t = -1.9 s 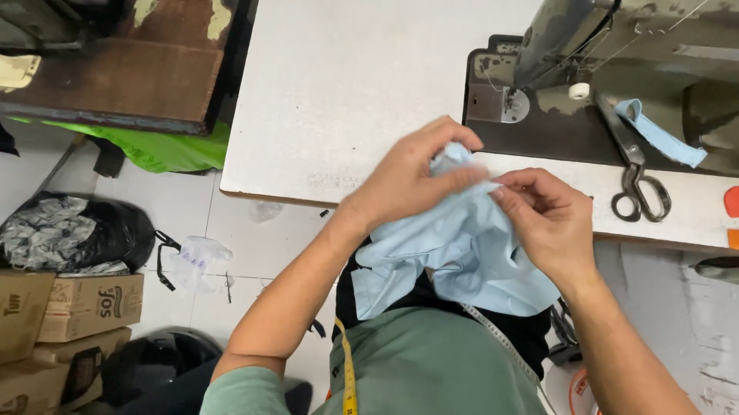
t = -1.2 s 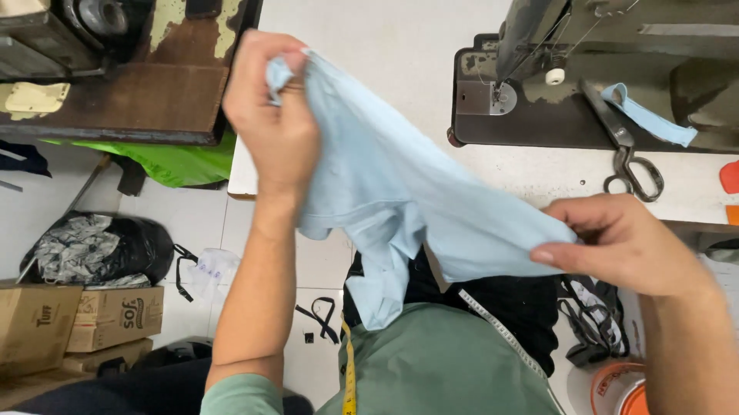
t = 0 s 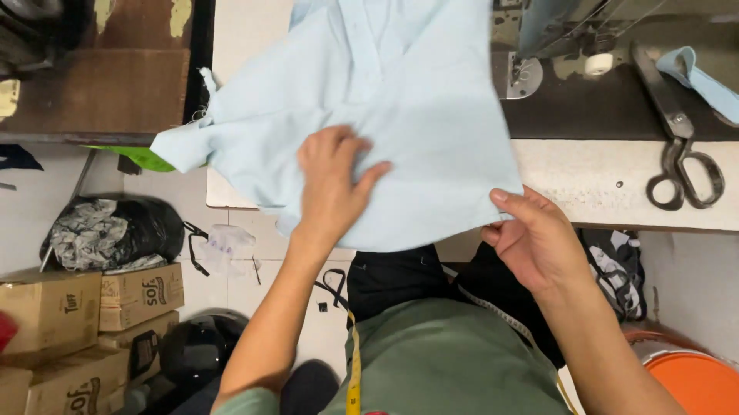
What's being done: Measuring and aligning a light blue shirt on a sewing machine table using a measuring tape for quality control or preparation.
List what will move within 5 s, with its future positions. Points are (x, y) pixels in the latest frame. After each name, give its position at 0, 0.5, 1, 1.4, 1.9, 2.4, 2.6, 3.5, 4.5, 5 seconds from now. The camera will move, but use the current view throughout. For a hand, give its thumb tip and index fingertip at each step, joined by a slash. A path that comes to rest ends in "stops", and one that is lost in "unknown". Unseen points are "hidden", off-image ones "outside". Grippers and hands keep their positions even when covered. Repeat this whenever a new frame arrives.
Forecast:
light blue shirt: (369, 127) (355, 125) (346, 111) (338, 122) (344, 121) (369, 134) (365, 132) (374, 130) (366, 123) (371, 130)
left hand: (389, 167)/(365, 150) (294, 133)/(286, 143) (246, 117)/(240, 120) (467, 74)/(461, 23) (467, 71)/(459, 18) (476, 83)/(482, 52) (478, 115)/(484, 66) (389, 40)/(351, 10) (500, 104)/(496, 95) (505, 100)/(505, 47)
right hand: (493, 187)/(486, 185) (499, 201)/(494, 205) (463, 248)/(493, 265) (484, 256)/(500, 265) (492, 241)/(486, 226) (518, 287)/(504, 279) (539, 309)/(521, 313) (500, 133)/(505, 94) (485, 159)/(495, 115) (501, 150)/(509, 107)

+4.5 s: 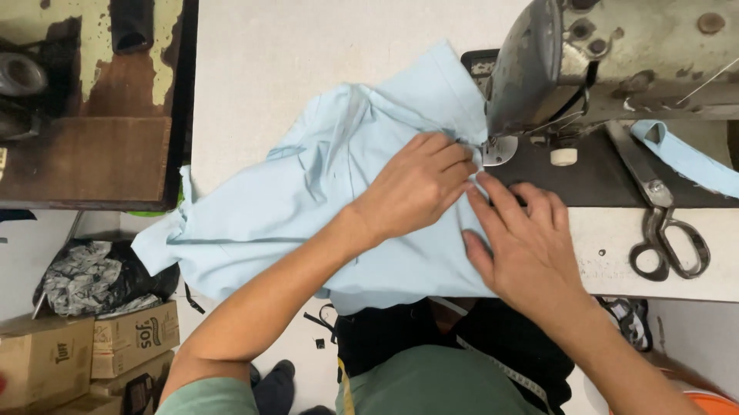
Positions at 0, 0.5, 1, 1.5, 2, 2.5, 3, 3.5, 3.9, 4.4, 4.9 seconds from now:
light blue shirt: (346, 190) (350, 197) (351, 200) (369, 204) stops
yellow measuring tape: (346, 392) (346, 392) (346, 392) (346, 392) outside (408, 358) (424, 295) (403, 296) (380, 293) (383, 308) (344, 298)
red tailor's chalk: hidden hidden hidden hidden hidden outside outside outside outside outside (536, 237)
left hand: (476, 183)/(472, 171) (482, 175)/(480, 120) (469, 200)/(448, 140) (522, 360)/(544, 339) outside (330, 378)/outside (358, 243)/(387, 250) (398, 153)/(410, 150) (408, 173)/(410, 180) (436, 201)/(438, 201) (420, 166)/(419, 162)
right hand: (465, 232)/(472, 189) (481, 223)/(487, 181) (487, 234)/(489, 185) (496, 233)/(500, 186) outside (404, 402)/(374, 403) outside (527, 377)/(521, 338) outside outside (540, 255)/(556, 222)

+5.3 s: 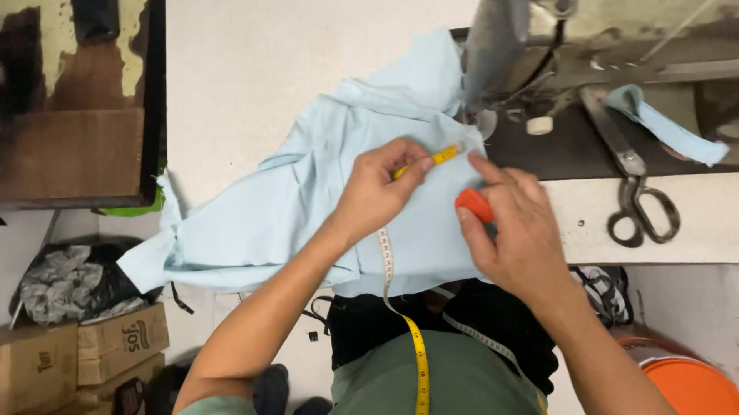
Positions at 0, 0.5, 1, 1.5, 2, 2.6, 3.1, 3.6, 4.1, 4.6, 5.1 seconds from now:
light blue shirt: (341, 196) (360, 181) (361, 181) (348, 184) (351, 198) (351, 198) (351, 198) (351, 198) (345, 206) (347, 205) (356, 207)
yellow measuring tape: (398, 314) (404, 314) (400, 316) (402, 320) (411, 319) (418, 322) (440, 396) outside (422, 339) stops
red tailor's chalk: (473, 206) (568, 195) (516, 223) (499, 211) (506, 180) (480, 166) hidden hidden hidden hidden hidden
left hand: (428, 162)/(429, 161) (465, 171)/(459, 184) (455, 169)/(453, 181) (457, 164)/(444, 176) (448, 163)/(434, 173) (447, 167)/(438, 170) (510, 398)/(531, 391) outside (462, 203)/(466, 174) (453, 140)/(454, 122) (458, 132)/(446, 129)
right hand: (455, 210)/(473, 205) (558, 191)/(556, 196) (507, 222)/(516, 226) (490, 212)/(511, 226) (500, 181)/(494, 182) (464, 168)/(483, 188) unknown

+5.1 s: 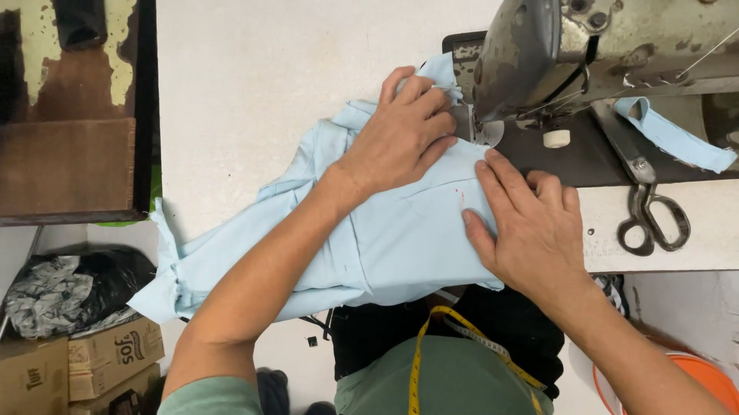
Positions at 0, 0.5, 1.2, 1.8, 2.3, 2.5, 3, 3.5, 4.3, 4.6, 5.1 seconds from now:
light blue shirt: (352, 213) (348, 213) (354, 218) (358, 216) (356, 214) (359, 214) (355, 213) (358, 211) (349, 226) (336, 240) (521, 344)
left hand: (456, 136)/(443, 133) (450, 138)/(444, 70) (448, 148)/(472, 124) (418, 154)/(424, 144) (395, 181)/(403, 172) (395, 181)/(407, 171) (388, 179)/(388, 164) (393, 158)/(392, 166) (381, 162)/(384, 163) (374, 167)/(379, 164) outside
right hand: (467, 210)/(482, 162) (468, 205)/(481, 158) (463, 212)/(475, 163) (443, 226)/(446, 180) (476, 158)/(439, 156) (451, 169)/(436, 151) (430, 181)/(427, 166) (451, 185)/(458, 148) (404, 209)/(396, 169) (394, 201)/(384, 204) outside

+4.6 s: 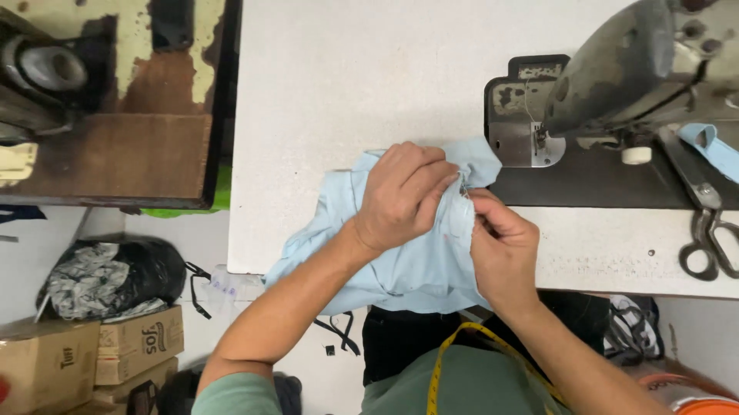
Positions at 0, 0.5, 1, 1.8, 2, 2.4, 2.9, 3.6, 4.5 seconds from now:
light blue shirt: (393, 242) (658, 414) (613, 385) (560, 369) (566, 368) (568, 390) (545, 386) (543, 384) (512, 357)
left hand: (454, 171)/(456, 169) outside outside (612, 408)/(590, 390) (625, 411)/(605, 401) outside outside outside outside
right hand: (460, 207)/(450, 209) outside (622, 405)/(649, 407) (621, 401)/(598, 386) outside/(604, 383) outside outside outside outside

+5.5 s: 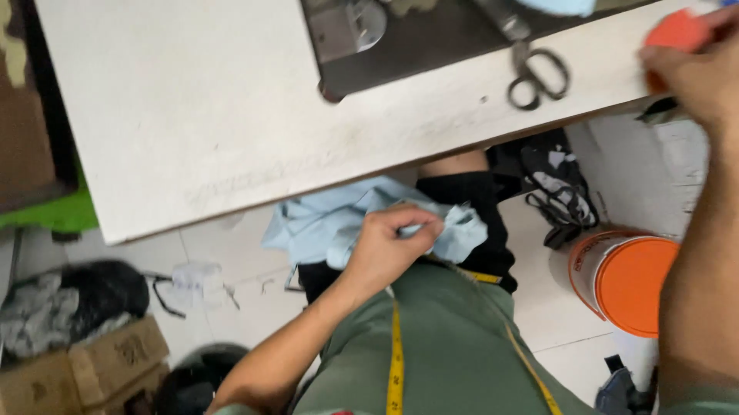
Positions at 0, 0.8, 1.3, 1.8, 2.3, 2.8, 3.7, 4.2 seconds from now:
light blue shirt: (364, 225) (347, 224) (345, 222) (346, 221) (350, 226) (343, 227) (339, 237) (346, 240)
red tailor's chalk: (676, 37) (456, 225) (661, 28) hidden hidden hidden hidden (527, 88)
left hand: (439, 224)/(442, 228) (434, 222)/(439, 223) (416, 213)/(425, 215) (413, 221)/(421, 224) (388, 204)/(395, 204) (425, 240)/(396, 223) (376, 286)/(368, 275) (387, 292)/(379, 290)
right hand: (641, 49)/(701, 25) (452, 224)/(459, 237) (680, 26)/(649, 52) (515, 155)/(489, 139) (426, 233)/(414, 219) (433, 201)/(428, 184) (426, 232)/(405, 209) (460, 237)/(456, 216)

